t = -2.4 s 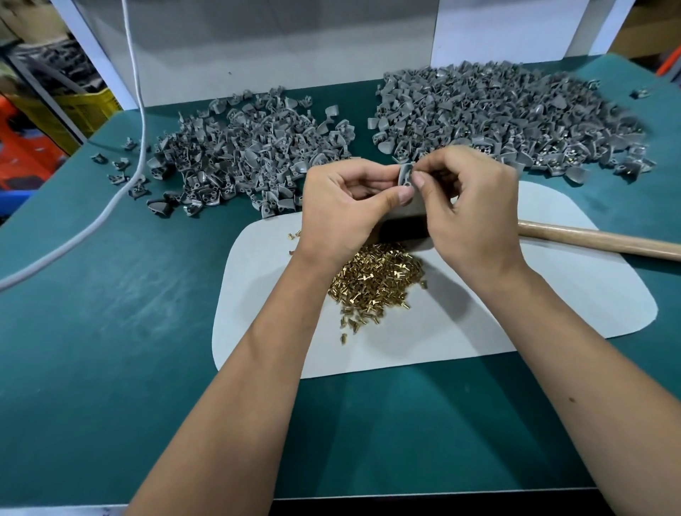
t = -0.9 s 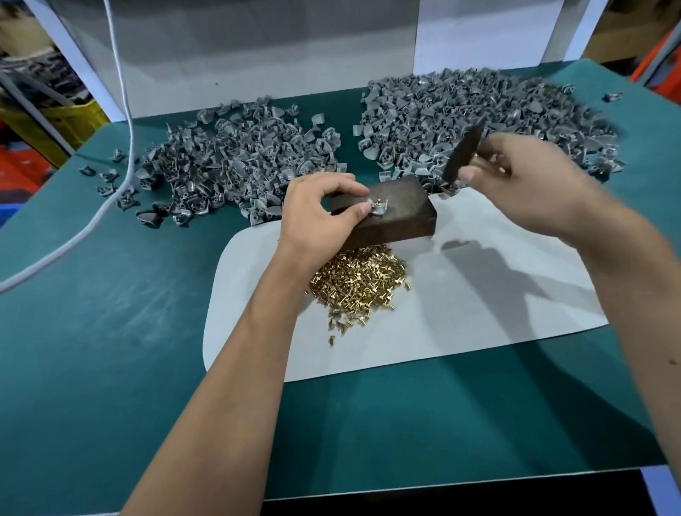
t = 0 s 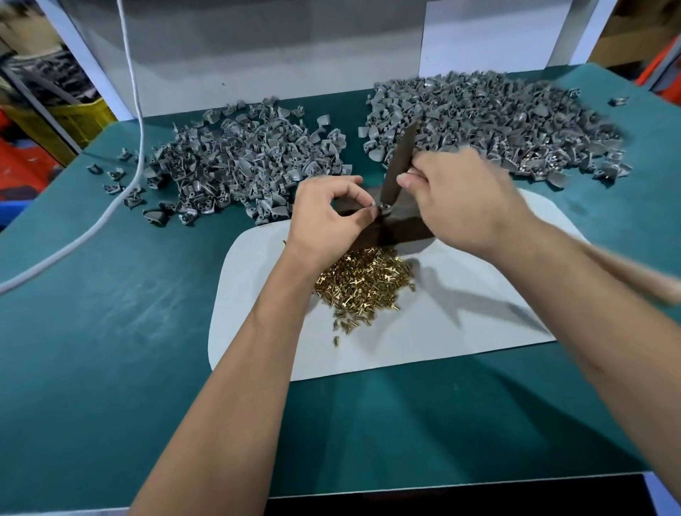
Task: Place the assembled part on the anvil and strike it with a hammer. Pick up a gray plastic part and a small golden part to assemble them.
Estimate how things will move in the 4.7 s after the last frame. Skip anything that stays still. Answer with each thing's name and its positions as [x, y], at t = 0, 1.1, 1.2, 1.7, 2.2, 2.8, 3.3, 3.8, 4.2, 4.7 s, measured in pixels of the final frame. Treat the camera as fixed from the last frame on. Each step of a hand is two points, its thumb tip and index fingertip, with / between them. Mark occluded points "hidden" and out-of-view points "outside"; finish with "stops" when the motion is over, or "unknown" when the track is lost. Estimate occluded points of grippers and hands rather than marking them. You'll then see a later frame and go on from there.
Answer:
wooden-handled hammer: [400, 165] [410, 134] [400, 153] [458, 194] [536, 231] stops
small brass pin: hidden [384, 203] [383, 203] [398, 208] [399, 208] hidden hidden hidden hidden hidden
left hand: [372, 211]/[372, 206] [375, 211]/[373, 207] [375, 211]/[371, 207] [381, 210]/[385, 211] [384, 207]/[388, 207] [343, 173]/[347, 180] [240, 202]/[247, 182] [250, 212]/[256, 196] [260, 205]/[248, 196] [264, 214]/[258, 202]
right hand: [403, 162]/[416, 180] [413, 134]/[432, 156] [402, 153]/[417, 171] [469, 202]/[478, 205] [391, 222]/[393, 212] [412, 165]/[417, 129] [362, 177]/[353, 166] [320, 220]/[319, 216] [319, 219]/[313, 210] [303, 234]/[301, 236]

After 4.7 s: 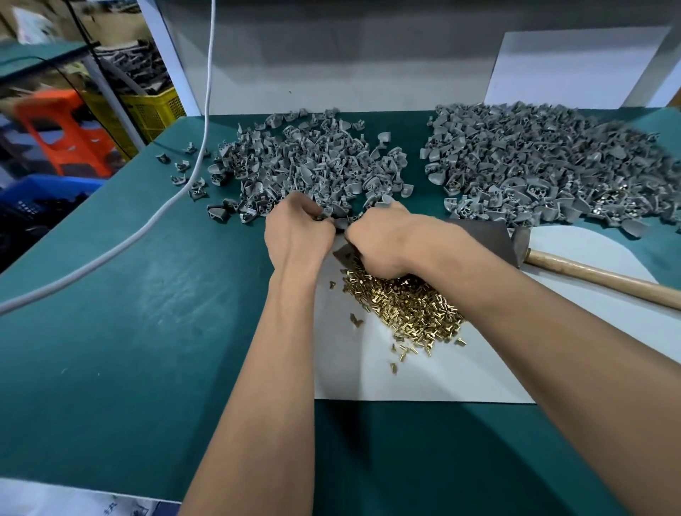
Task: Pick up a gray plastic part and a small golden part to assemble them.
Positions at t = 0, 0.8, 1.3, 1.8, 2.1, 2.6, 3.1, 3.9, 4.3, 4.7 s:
gray plastic part: hidden [322, 222] [313, 201] [324, 196] [370, 186] [456, 212] [462, 220] [468, 216] [472, 214] [471, 211]
left hand: [325, 224]/[322, 211] [308, 223]/[312, 225] [315, 194]/[308, 200] [321, 194]/[316, 190] [370, 196]/[369, 177] [445, 228]/[448, 198] [456, 241]/[455, 210] [464, 239]/[458, 218] [463, 232]/[461, 203] [464, 229]/[461, 213]
right hand: [365, 249]/[361, 251] [359, 237]/[354, 237] [339, 250]/[342, 245] [361, 257]/[361, 263] [384, 230]/[381, 230] [471, 223]/[473, 204] [471, 227]/[489, 204] [482, 224]/[484, 207] [485, 216]/[484, 212] [487, 212]/[483, 211]

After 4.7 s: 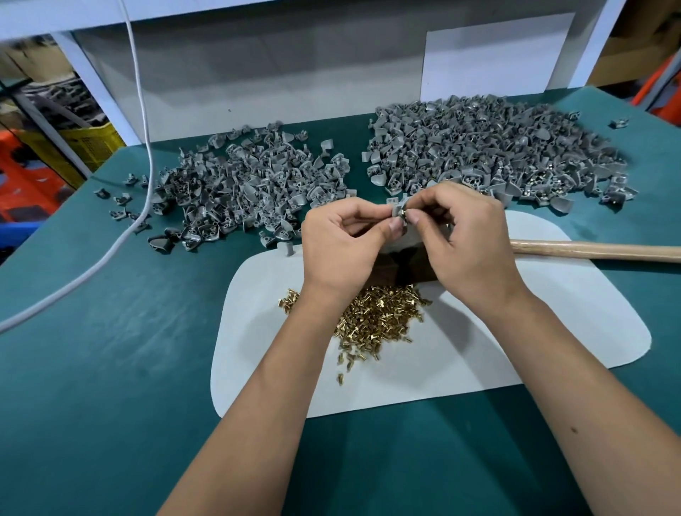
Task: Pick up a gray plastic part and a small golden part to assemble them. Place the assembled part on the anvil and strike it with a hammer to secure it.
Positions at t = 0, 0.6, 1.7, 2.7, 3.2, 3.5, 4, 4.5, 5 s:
wooden-handled hammer: [559, 249] [559, 249] [472, 169] [424, 157] [403, 198] [408, 198] [436, 198] [465, 260] [556, 262]
gray plastic part: [399, 211] [404, 207] [396, 235] [396, 235] [394, 239] [396, 240] [394, 235] [397, 240] [415, 210]
small brass pin: [403, 214] hidden [397, 231] [396, 232] [395, 232] [395, 232] [395, 232] [399, 234] hidden
left hand: [397, 229]/[391, 214] [401, 226]/[396, 217] [388, 241]/[386, 230] [386, 244]/[386, 239] [387, 244]/[388, 239] [386, 245]/[387, 241] [384, 240]/[389, 236] [389, 241]/[394, 237] [302, 219]/[302, 220]
right hand: [414, 210]/[410, 210] [420, 211]/[415, 209] [482, 172]/[479, 187] [429, 169]/[435, 179] [412, 195]/[422, 203] [416, 197]/[428, 207] [440, 204]/[451, 210] [482, 241]/[463, 239] [402, 211]/[419, 213]

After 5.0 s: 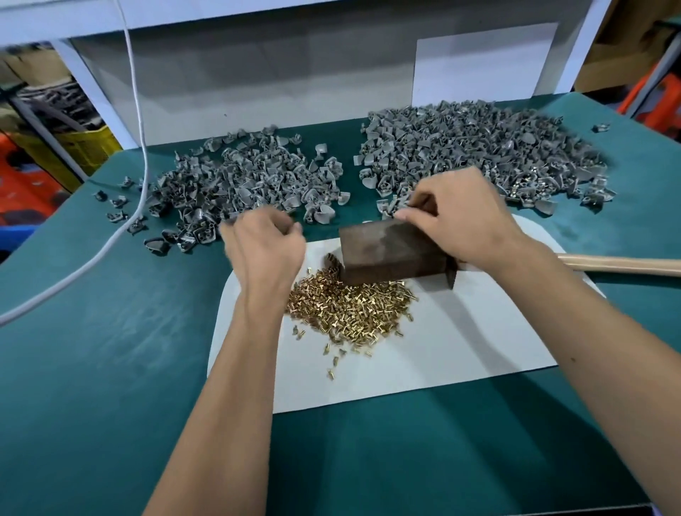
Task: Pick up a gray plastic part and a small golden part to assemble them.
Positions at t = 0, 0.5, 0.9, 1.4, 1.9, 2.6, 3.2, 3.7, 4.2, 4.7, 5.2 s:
gray plastic part: hidden hidden hidden [276, 237] [305, 215] [384, 216] [381, 219] [385, 222] [381, 213] [390, 214] [393, 212]
left hand: [296, 220]/[297, 221] [263, 247]/[276, 237] [259, 245]/[268, 232] [272, 236]/[273, 229] [307, 208]/[299, 208] [381, 234]/[380, 212] [382, 237]/[378, 216] [388, 242]/[380, 226] [381, 231]/[378, 215] [392, 234]/[386, 209] [393, 239]/[385, 223]
right hand: [392, 212]/[409, 214] [384, 194]/[418, 206] [301, 268]/[313, 259] [305, 254]/[296, 254] [346, 221]/[336, 215] [396, 218]/[403, 205] [396, 221]/[404, 213] [406, 227]/[404, 226] [400, 218]/[397, 208] [406, 209]/[404, 208] [408, 216]/[405, 213]

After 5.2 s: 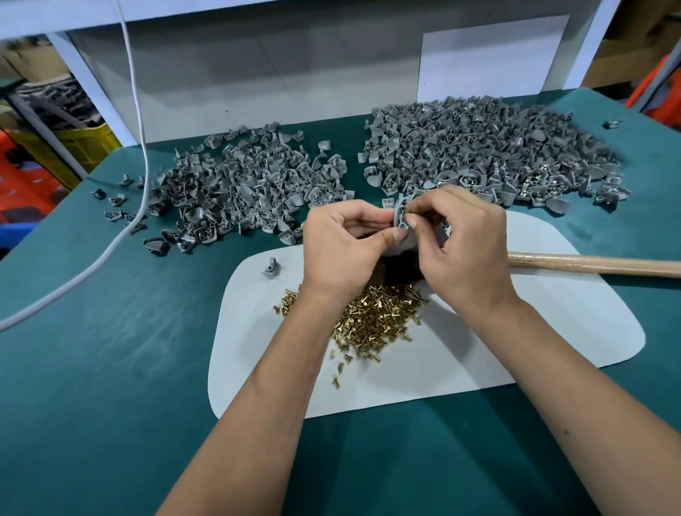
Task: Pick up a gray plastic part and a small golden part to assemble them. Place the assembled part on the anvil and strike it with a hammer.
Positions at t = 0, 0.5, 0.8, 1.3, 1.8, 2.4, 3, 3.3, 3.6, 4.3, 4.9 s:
wooden-handled hammer: [559, 262] [559, 262] [479, 257] [458, 185] [420, 200] [414, 200] [410, 200] [411, 200] [407, 205] [434, 151] [472, 248]
gray plastic part: [400, 212] [396, 214] [396, 240] [395, 240] [396, 240] [395, 242] [396, 243] [396, 243] [398, 241] [398, 243] [400, 234]
small brass pin: [404, 218] [402, 212] [398, 235] [397, 236] [397, 237] hidden hidden hidden hidden [399, 240] [403, 230]
left hand: [401, 240]/[392, 223] [396, 230]/[391, 205] [384, 232]/[392, 224] [385, 246]/[384, 236] [385, 246]/[385, 240] [383, 247]/[386, 242] [384, 246]/[385, 243] [385, 247]/[387, 242] [388, 244]/[388, 238] [386, 249]/[386, 243] [389, 246]/[392, 245]
right hand: [417, 216]/[413, 213] [421, 210]/[413, 210] [481, 267]/[484, 259] [465, 195]/[472, 211] [426, 204]/[442, 219] [421, 205]/[437, 219] [417, 204]/[428, 214] [417, 205]/[427, 214] [413, 214]/[422, 218] [430, 170]/[436, 179] [487, 256]/[481, 250]

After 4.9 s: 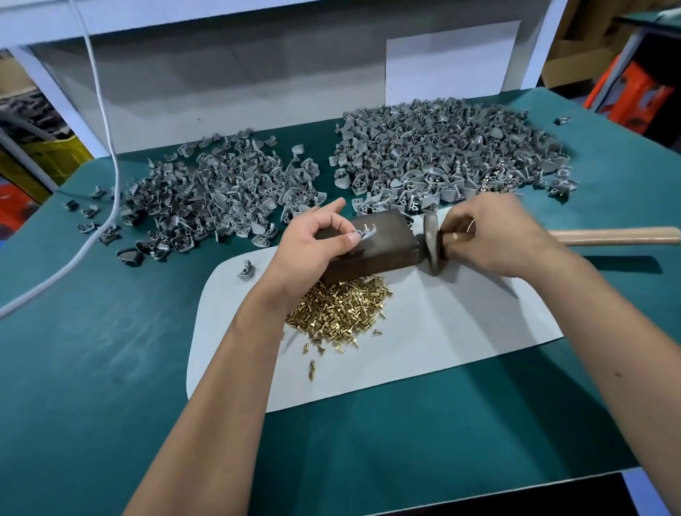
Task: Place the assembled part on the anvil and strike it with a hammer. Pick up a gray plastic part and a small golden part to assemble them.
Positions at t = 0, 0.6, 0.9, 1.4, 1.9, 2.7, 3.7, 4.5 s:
wooden-handled hammer: [436, 240] [508, 251] stops
gray plastic part: [366, 231] [366, 222] [380, 200] hidden hidden hidden hidden hidden
gray plastic part: [247, 270] [247, 270] [247, 270] [233, 254] [220, 239] [338, 214] [356, 219] [361, 210]
left hand: [357, 242]/[358, 241] [339, 219]/[340, 226] [240, 244]/[240, 258] [228, 261]/[236, 257] [225, 240]/[213, 237] [329, 222]/[333, 206] [353, 238]/[352, 221] [358, 234]/[352, 206]
right hand: [450, 248]/[444, 242] [360, 233]/[370, 228] [367, 206]/[396, 210] [272, 271]/[283, 262] [256, 302]/[248, 308] [372, 221]/[360, 210] [369, 231]/[367, 215] [376, 213]/[375, 212]

